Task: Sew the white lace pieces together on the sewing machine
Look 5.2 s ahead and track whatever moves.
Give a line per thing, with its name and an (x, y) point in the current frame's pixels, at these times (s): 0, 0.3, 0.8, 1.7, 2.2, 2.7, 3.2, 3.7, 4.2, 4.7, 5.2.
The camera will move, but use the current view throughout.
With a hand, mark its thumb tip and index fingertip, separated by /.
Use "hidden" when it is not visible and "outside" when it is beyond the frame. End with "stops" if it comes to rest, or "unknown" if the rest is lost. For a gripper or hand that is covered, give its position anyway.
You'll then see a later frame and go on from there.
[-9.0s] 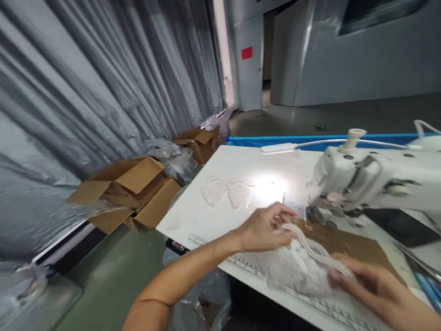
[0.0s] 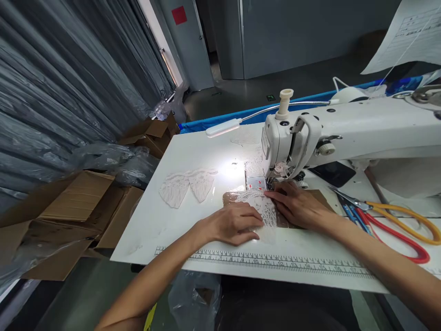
left hand: (260, 236)/(262, 229) (262, 234)/(263, 233) (261, 232)/(267, 229) (261, 230)/(266, 229) (256, 229)/(256, 231) (258, 228)/(262, 229) (259, 228)/(264, 229) (258, 228)/(263, 227) (258, 219)/(256, 210) (269, 219)/(261, 206) (264, 227)/(261, 222)
right hand: (276, 202)/(264, 195) (279, 201)/(265, 192) (279, 213)/(266, 204) (279, 212)/(265, 204) (279, 212)/(263, 199) (278, 210)/(263, 199) (282, 210)/(267, 200) (281, 220)/(265, 213) stops

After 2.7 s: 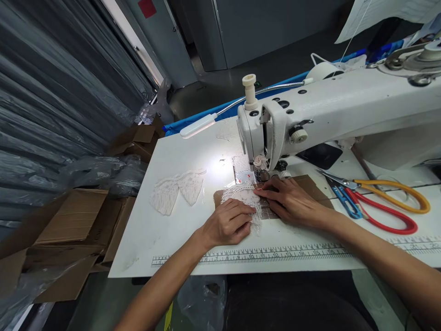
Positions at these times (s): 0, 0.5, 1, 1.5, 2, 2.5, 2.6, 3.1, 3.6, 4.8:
white lace piece: (245, 193) (245, 193) (245, 191) (245, 191) (247, 190) (247, 190) (246, 191) (248, 196) (251, 207) (251, 213)
left hand: (250, 224)/(254, 225) (251, 224)/(255, 224) (251, 224)/(255, 222) (249, 215)/(247, 206) (260, 213)/(252, 201) (256, 222)/(253, 216) (256, 234)/(256, 225) (256, 240)/(255, 240) (254, 200)/(247, 200) (259, 207)/(255, 181)
right hand: (269, 202)/(253, 193) (273, 202)/(257, 194) (273, 211)/(257, 206) (273, 211)/(257, 206) (274, 210)/(259, 206) (273, 210)/(258, 206) (273, 211)/(258, 207) (274, 203)/(258, 197) (272, 200)/(258, 187) (261, 199)/(256, 191)

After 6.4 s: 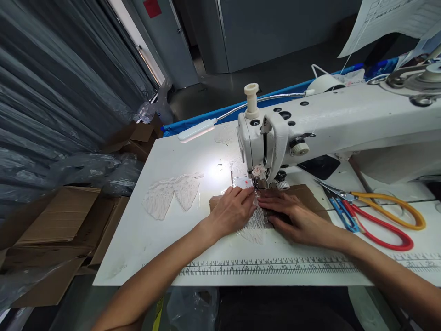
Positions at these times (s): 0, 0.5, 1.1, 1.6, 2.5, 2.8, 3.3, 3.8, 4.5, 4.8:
white lace piece: (254, 207) (250, 204) (250, 198) (249, 196) (248, 196) (248, 195) (248, 192) (245, 189) stops
left hand: (256, 205)/(256, 197) (254, 203)/(254, 193) (254, 201)/(255, 190) (255, 203)/(256, 191) (254, 203)/(256, 194) (255, 199)/(255, 190) (253, 194)/(250, 182) (249, 217)/(248, 218) (249, 214)/(248, 217) (249, 218)/(249, 215)
right hand: (271, 218)/(255, 203) (269, 213)/(254, 204) (269, 212)/(254, 200) (269, 213)/(256, 200) (269, 213)/(256, 201) (268, 211)/(257, 197) (272, 207)/(261, 192) (286, 211)/(272, 202) (260, 224)/(253, 213) (255, 218)/(253, 216)

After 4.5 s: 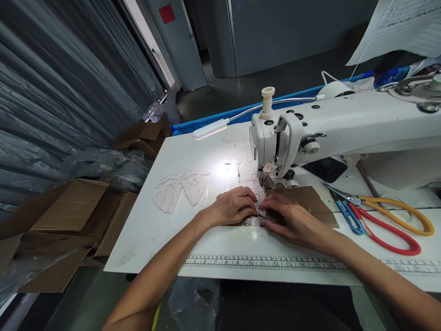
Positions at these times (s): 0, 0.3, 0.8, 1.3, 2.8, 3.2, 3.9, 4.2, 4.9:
left hand: (256, 211)/(254, 214) (256, 216)/(255, 213) (262, 223)/(262, 206) (257, 201)/(257, 198) (260, 215)/(259, 218) (260, 216)/(259, 218) (256, 215)/(257, 222) (256, 215)/(259, 220) (262, 208)/(262, 208)
right hand: (266, 221)/(259, 211) (261, 216)/(259, 214) (265, 212)/(262, 217) (270, 225)/(254, 214) (278, 203)/(262, 195) (277, 204)/(263, 196) (277, 204)/(263, 196) (277, 203)/(264, 195) (284, 198)/(270, 185)

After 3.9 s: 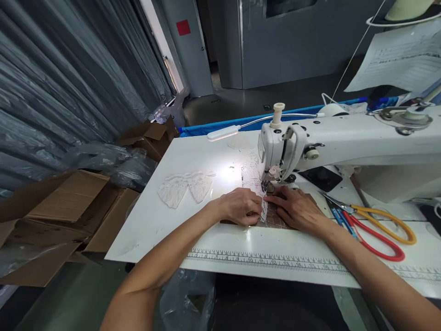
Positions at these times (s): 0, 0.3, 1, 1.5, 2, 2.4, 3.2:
left hand: (257, 215)/(257, 222) (258, 215)/(260, 220) (263, 209)/(262, 209) (262, 204)/(260, 206) (264, 208)/(264, 208) (264, 209)/(262, 211) (263, 211)/(264, 202)
right hand: (277, 207)/(265, 199) (277, 206)/(265, 198) (284, 201)/(271, 189) (283, 202)/(272, 196) (279, 206)/(268, 196) (279, 209)/(265, 200) (278, 205)/(264, 196)

